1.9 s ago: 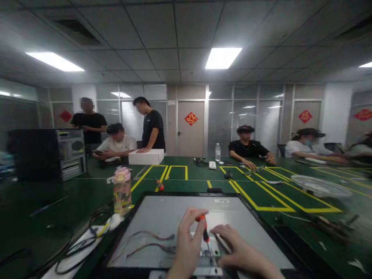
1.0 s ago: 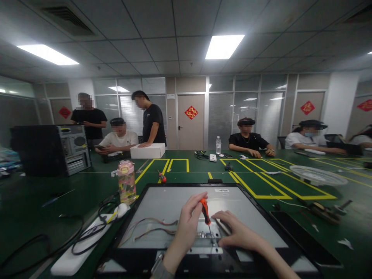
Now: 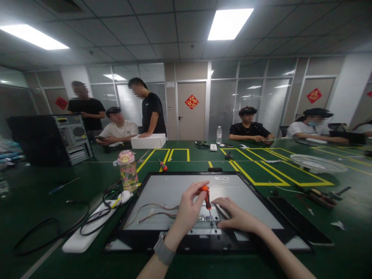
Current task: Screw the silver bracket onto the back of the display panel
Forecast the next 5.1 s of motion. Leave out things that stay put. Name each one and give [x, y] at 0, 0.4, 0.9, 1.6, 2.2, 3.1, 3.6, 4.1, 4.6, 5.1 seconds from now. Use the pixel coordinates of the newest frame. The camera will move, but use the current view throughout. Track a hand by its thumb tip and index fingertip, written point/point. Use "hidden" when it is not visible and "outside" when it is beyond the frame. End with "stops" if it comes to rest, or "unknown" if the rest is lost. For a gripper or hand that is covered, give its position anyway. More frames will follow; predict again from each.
orange and black screwdriver: [208, 204] [207, 206] [207, 205] [199, 196] [188, 201] stops
left hand: [206, 192]/[210, 185] [208, 194]/[210, 185] [205, 193]/[211, 184] [197, 186]/[191, 173] [189, 191]/[186, 182] [189, 189]/[192, 184] [188, 188]/[195, 182] [190, 189]/[193, 183] stops

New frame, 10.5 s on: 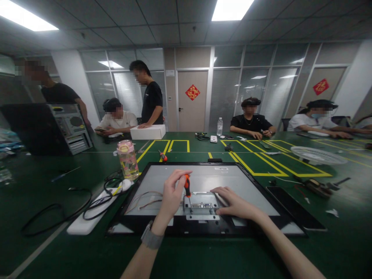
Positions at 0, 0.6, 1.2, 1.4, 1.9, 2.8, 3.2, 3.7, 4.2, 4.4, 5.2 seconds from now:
left hand: [185, 176]/[193, 174] [187, 176]/[193, 171] [187, 176]/[191, 172] [185, 175]/[192, 171] [189, 177]/[193, 173] [193, 180]/[195, 171] [193, 180]/[195, 172] [194, 181]/[193, 173] [190, 181]/[195, 172] [191, 181]/[194, 171] [193, 181]/[194, 170]

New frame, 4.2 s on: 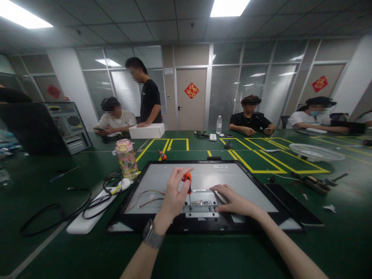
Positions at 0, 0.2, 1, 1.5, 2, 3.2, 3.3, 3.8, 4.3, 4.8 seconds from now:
left hand: [189, 179]/[194, 170] [190, 180]/[193, 169] [192, 179]/[193, 168] [192, 181]/[195, 171] [189, 178]/[192, 167] [191, 177]/[189, 175] [191, 178]/[190, 175] [189, 176]/[191, 172] [185, 173]/[188, 169] [182, 172]/[189, 168]

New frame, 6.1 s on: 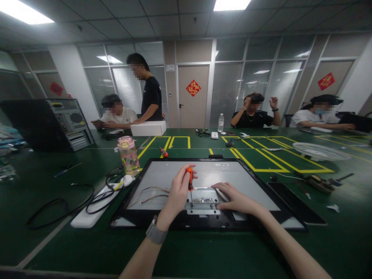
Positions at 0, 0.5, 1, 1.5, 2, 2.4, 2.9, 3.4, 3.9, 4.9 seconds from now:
left hand: [190, 172]/[195, 167] [187, 170]/[194, 165] [188, 172]/[194, 165] [187, 170]/[188, 163] [185, 170]/[192, 166] [189, 172]/[191, 166] [193, 176]/[197, 171] [193, 177]/[197, 170] [193, 176]/[198, 169] [188, 173]/[195, 167]

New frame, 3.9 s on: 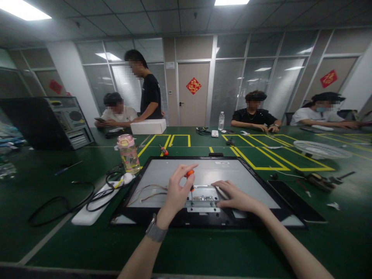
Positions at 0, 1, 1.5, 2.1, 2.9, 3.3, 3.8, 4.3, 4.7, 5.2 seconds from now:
left hand: [193, 175]/[198, 167] [188, 171]/[195, 165] [185, 170]/[192, 163] [186, 170]/[193, 162] [193, 171]/[197, 166] [192, 171]/[194, 168] [189, 170]/[192, 167] stops

